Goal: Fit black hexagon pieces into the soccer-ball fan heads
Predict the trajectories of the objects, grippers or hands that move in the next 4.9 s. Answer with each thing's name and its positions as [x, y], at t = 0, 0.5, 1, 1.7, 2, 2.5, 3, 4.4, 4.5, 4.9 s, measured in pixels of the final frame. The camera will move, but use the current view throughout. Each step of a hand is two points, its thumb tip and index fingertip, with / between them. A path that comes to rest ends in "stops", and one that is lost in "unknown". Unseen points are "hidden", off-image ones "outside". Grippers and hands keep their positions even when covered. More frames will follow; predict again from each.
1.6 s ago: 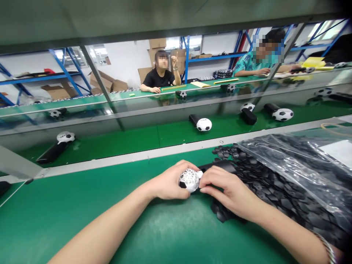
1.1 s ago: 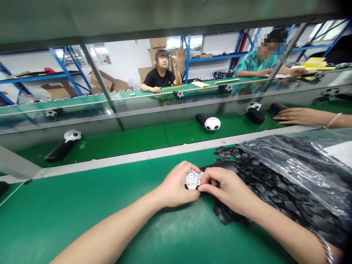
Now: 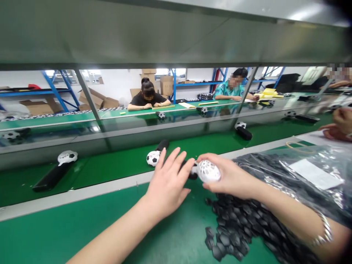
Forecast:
soccer-ball fan with black handle: [208, 172] [184, 198] [191, 200] [189, 208] [185, 207] stops
black hexagon piece: hidden hidden hidden [203, 201] [202, 200] [195, 207] [193, 211] hidden hidden hidden
black hexagon piece: hidden hidden hidden hidden hidden hidden hidden [202, 199] [203, 200] [197, 211]
left hand: [182, 184]/[190, 159] [175, 215]/[169, 182] [184, 210]/[185, 178] [189, 216]/[187, 181] [184, 212]/[189, 181] [193, 219]/[192, 187] [194, 216]/[193, 188] [174, 200]/[193, 186] [174, 204]/[192, 184] [198, 222]/[189, 183]
right hand: [207, 180]/[198, 161] [213, 194]/[207, 182] [210, 196]/[204, 198] [206, 202]/[201, 203] [206, 200]/[201, 199] [198, 208]/[199, 211] [194, 210]/[200, 213] [204, 201]/[196, 200] [204, 201]/[198, 201] [200, 208]/[200, 214]

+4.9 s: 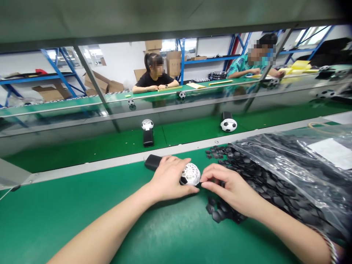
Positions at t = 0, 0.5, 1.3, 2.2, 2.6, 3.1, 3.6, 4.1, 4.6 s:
soccer-ball fan with black handle: [189, 175] [190, 176] [190, 175] [181, 171] [191, 178] [192, 179] [191, 179] [189, 178] [189, 176]
black hexagon piece: hidden hidden hidden [213, 170] [207, 177] [197, 189] [198, 187] hidden hidden
left hand: [200, 192]/[193, 160] [198, 191]/[197, 168] [198, 187]/[195, 169] [190, 182]/[192, 165] [192, 194]/[200, 170] [196, 198]/[202, 174] [196, 193]/[204, 172] [196, 193]/[199, 172] [188, 191]/[198, 169]
right hand: [203, 181]/[202, 186] [199, 182]/[199, 175] [197, 183]/[194, 167] [216, 167]/[215, 167] [220, 169]/[211, 166] [200, 188]/[203, 193] [200, 176]/[205, 179] [217, 162]/[209, 163] [217, 167]/[209, 165]

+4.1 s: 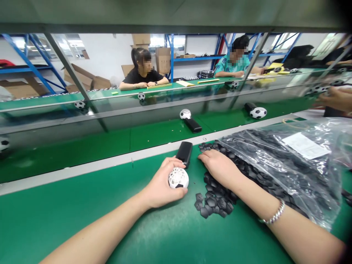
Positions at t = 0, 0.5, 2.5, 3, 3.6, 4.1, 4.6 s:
soccer-ball fan with black handle: [179, 176] [179, 174] [145, 136] [155, 134] stops
soccer-ball fan with black handle: hidden hidden [29, 140] [42, 138] [185, 185] [193, 176] [171, 164]
left hand: [185, 191]/[188, 170] [178, 190]/[187, 167] [136, 141]/[124, 132] [56, 145]/[52, 143] [160, 198]/[170, 183] [170, 198]/[179, 175] [165, 182]/[168, 156]

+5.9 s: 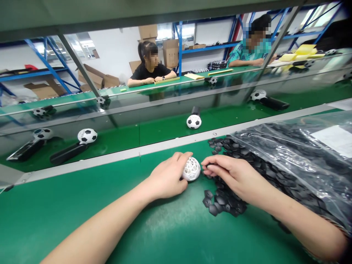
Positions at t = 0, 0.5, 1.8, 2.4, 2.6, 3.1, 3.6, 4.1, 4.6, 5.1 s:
black hexagon piece: [205, 168] [196, 175] hidden hidden hidden hidden hidden hidden hidden hidden
black hexagon piece: hidden hidden [206, 173] [205, 167] [203, 169] [200, 172] [196, 176] [195, 175] stops
left hand: [184, 180]/[194, 155] [194, 184]/[190, 151] [175, 175]/[192, 155] [173, 169]/[198, 157] [174, 169]/[197, 156] [196, 186]/[193, 154] [199, 184]/[191, 154] [197, 181]/[192, 156] [197, 179]/[192, 157] [199, 177]/[194, 159]
right hand: [210, 166]/[203, 167] [201, 174]/[197, 176] [210, 173]/[210, 176] [208, 166]/[201, 167] [207, 168]/[200, 169] [203, 171]/[198, 172] [198, 175]/[199, 177] [195, 174]/[200, 174] [195, 176]/[200, 173] [195, 174]/[197, 169]

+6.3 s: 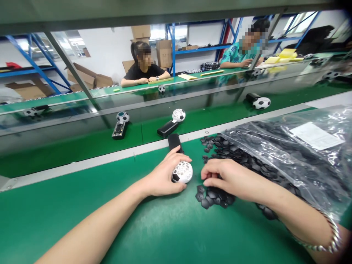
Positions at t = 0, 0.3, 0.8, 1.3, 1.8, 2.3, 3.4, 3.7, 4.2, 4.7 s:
black hexagon piece: hidden [198, 190] [200, 171] [192, 182] [190, 181] [190, 179] hidden hidden hidden hidden
left hand: [183, 186]/[193, 163] [183, 186]/[193, 164] [182, 187]/[193, 164] [192, 193]/[196, 168] [193, 189]/[196, 167] [191, 189]/[196, 168] [186, 180]/[188, 159] [188, 181]/[189, 159] [185, 186]/[191, 162] [187, 185]/[190, 160]
right hand: [206, 179]/[204, 182] [204, 192]/[201, 197] [202, 171]/[196, 176] [195, 178]/[197, 183] [192, 179]/[194, 181] [190, 179]/[196, 181] [206, 157]/[203, 157] [210, 157]/[207, 158] [200, 166]/[197, 167] [200, 166]/[195, 166]

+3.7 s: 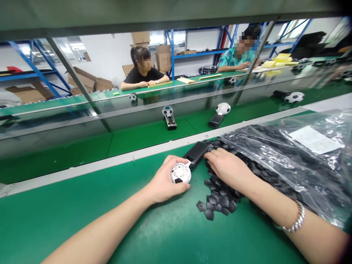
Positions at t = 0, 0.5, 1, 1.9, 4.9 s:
soccer-ball fan with black handle: [183, 172] [183, 174] [184, 174] [184, 172] [178, 122]
black hexagon piece: hidden [198, 171] [197, 171] [189, 177] hidden
right hand: [210, 161]/[207, 162] [200, 171]/[198, 172] [200, 172]/[196, 172] [192, 178]/[191, 181] [236, 240]/[226, 208]

